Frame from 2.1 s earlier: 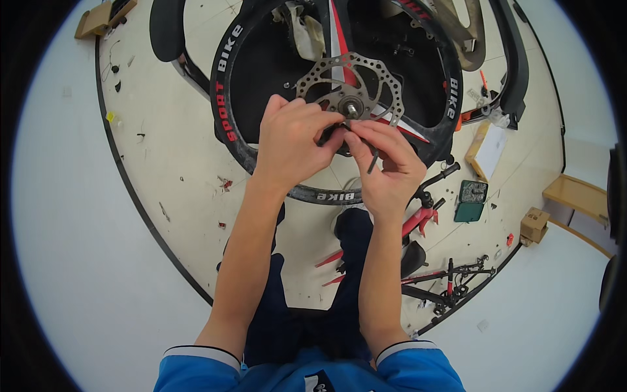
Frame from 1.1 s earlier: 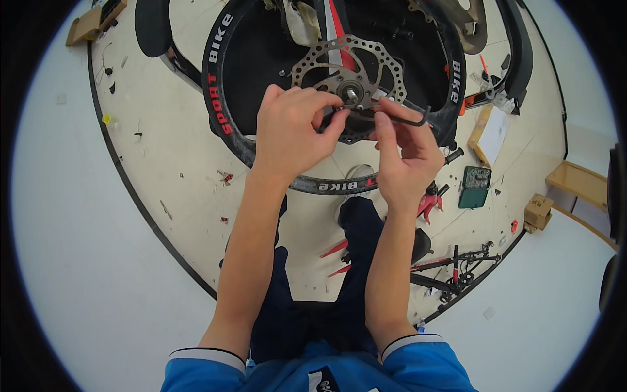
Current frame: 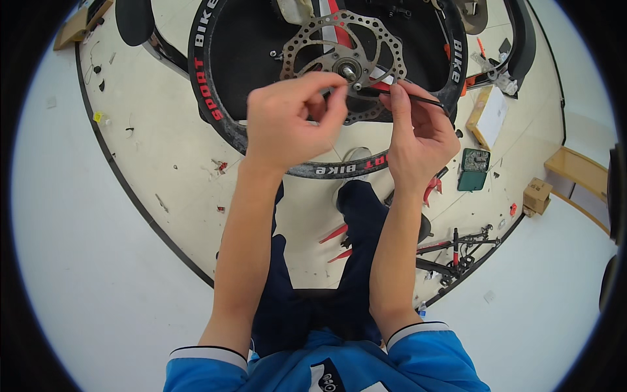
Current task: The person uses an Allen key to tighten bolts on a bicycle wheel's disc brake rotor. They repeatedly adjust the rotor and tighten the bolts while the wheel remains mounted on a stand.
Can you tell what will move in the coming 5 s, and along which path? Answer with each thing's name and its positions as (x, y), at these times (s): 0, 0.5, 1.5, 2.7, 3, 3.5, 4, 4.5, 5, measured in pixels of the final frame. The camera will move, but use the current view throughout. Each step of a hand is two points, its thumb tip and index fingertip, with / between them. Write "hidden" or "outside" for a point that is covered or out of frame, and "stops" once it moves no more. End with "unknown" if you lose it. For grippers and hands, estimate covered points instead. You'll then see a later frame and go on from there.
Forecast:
black L-shaped Allen key: (408, 96) (404, 97) (398, 116) (398, 114) (391, 108) (397, 110) (401, 107) (441, 100) (422, 104)
small rotor bolt: (358, 87) (357, 87) hidden hidden hidden hidden (363, 91) (272, 47) (273, 53)
left hand: (337, 93)/(340, 86) (351, 94)/(353, 81) (359, 107)/(371, 88) (363, 103)/(373, 88) (363, 98)/(364, 85) (365, 100)/(365, 90) (360, 100)/(359, 90) (271, 51)/(262, 50) (274, 59)/(268, 57)
right hand: (395, 90)/(398, 83) (386, 92)/(392, 77) (368, 109)/(377, 94) (370, 107)/(380, 93) (364, 102)/(379, 85) (370, 99)/(381, 86) (376, 99)/(389, 94) (446, 93)/(434, 90) (437, 94)/(417, 95)

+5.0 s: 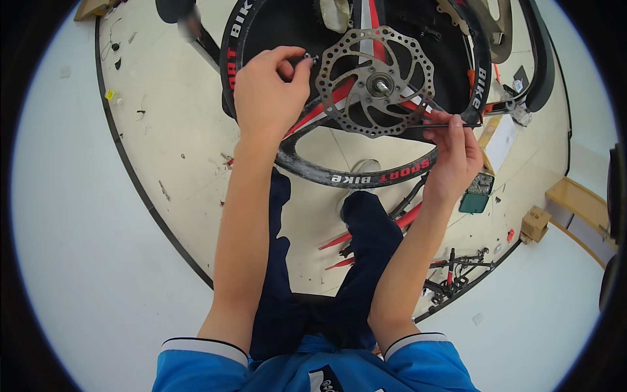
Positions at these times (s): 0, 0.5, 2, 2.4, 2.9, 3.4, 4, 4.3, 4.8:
left hand: (307, 61)/(300, 59) (327, 73)/(315, 75) (321, 67)/(319, 56) (320, 67)/(318, 52) (331, 57)/(331, 42) (333, 57)/(333, 41) stops
right hand: (458, 118)/(439, 117) (422, 113)/(418, 113) (422, 120)/(433, 112) (414, 108)/(428, 99) (417, 108)/(428, 101) stops

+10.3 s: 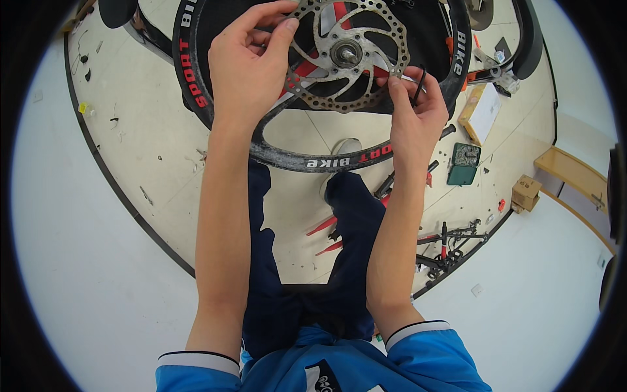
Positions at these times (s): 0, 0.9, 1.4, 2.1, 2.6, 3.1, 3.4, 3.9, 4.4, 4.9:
silver disc brake rotor: (347, 53) (347, 55) (346, 54) (344, 55) (343, 54) (343, 52) (342, 52) (342, 53) (341, 53) (353, 64)
small rotor bolt: hidden hidden hidden hidden hidden hidden hidden hidden (267, 42) (312, 44)
left hand: (295, 24)/(294, 6) (292, 22)/(291, 8) (288, 22)/(287, 8) (256, 53)/(249, 41) (264, 29)/(265, 28) (310, 54)/(297, 42) (308, 53)/(296, 39) (302, 49)/(295, 40) (264, 49)/(256, 40) (299, 50)/(292, 45)
right hand: (393, 78)/(402, 71) (392, 78)/(403, 72) (397, 76)/(401, 72) (399, 78)/(389, 87) stops

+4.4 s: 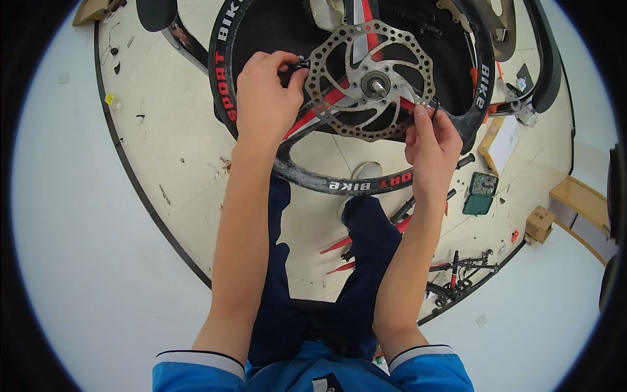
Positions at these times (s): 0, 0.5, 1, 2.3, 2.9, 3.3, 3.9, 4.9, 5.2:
black L-shaped Allen key: (435, 112) (434, 119) (426, 118) (440, 134) (443, 120) (450, 130) (462, 126) (440, 123) (460, 155)
silver disc brake rotor: (371, 81) (381, 95) (369, 86) (374, 82) stops
small rotor bolt: (301, 64) (345, 72) hidden (384, 93) (404, 108) (415, 122) (416, 107) (421, 119) (422, 122)
left hand: (298, 70)/(290, 61) (333, 76)/(326, 71) (368, 86)/(363, 78) (372, 97)/(370, 80) (396, 116)/(397, 100) (410, 126)/(407, 109) (404, 98)/(408, 97) (407, 129)/(410, 117) (408, 109)/(417, 107)
right hand: (420, 107)/(411, 118) (417, 114)/(411, 123) (413, 110)/(413, 113) (459, 123)/(435, 122) (479, 126)/(458, 119) (481, 131)/(460, 124) (449, 119)/(447, 111) (441, 133)/(442, 138) (434, 133)/(444, 139)

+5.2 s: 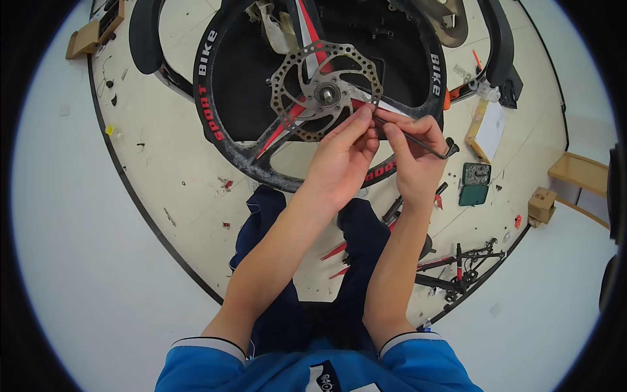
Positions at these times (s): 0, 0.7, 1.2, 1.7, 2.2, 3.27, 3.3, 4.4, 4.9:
black L-shaped Allen key: (415, 140) (396, 151) (400, 162) (409, 153) (408, 151) (387, 126) (386, 126) (384, 119) (388, 123)
small rotor bolt: (374, 118) (364, 115) (366, 127) (371, 119) (365, 120) (345, 93) (345, 93) (344, 86) (343, 93)
left hand: (360, 108)/(370, 105) (351, 104)/(367, 108) (357, 118)/(360, 138) (358, 114)/(375, 136) (351, 108)/(353, 147) (285, 63)/(295, 75) (285, 63)/(296, 74) (298, 79)/(279, 72) (387, 153)/(381, 136)
right hand: (386, 125)/(397, 128) (365, 122)/(377, 123) (368, 134)/(372, 121) (375, 127)/(380, 114) (371, 130)/(373, 120) (350, 100)/(353, 94) stops

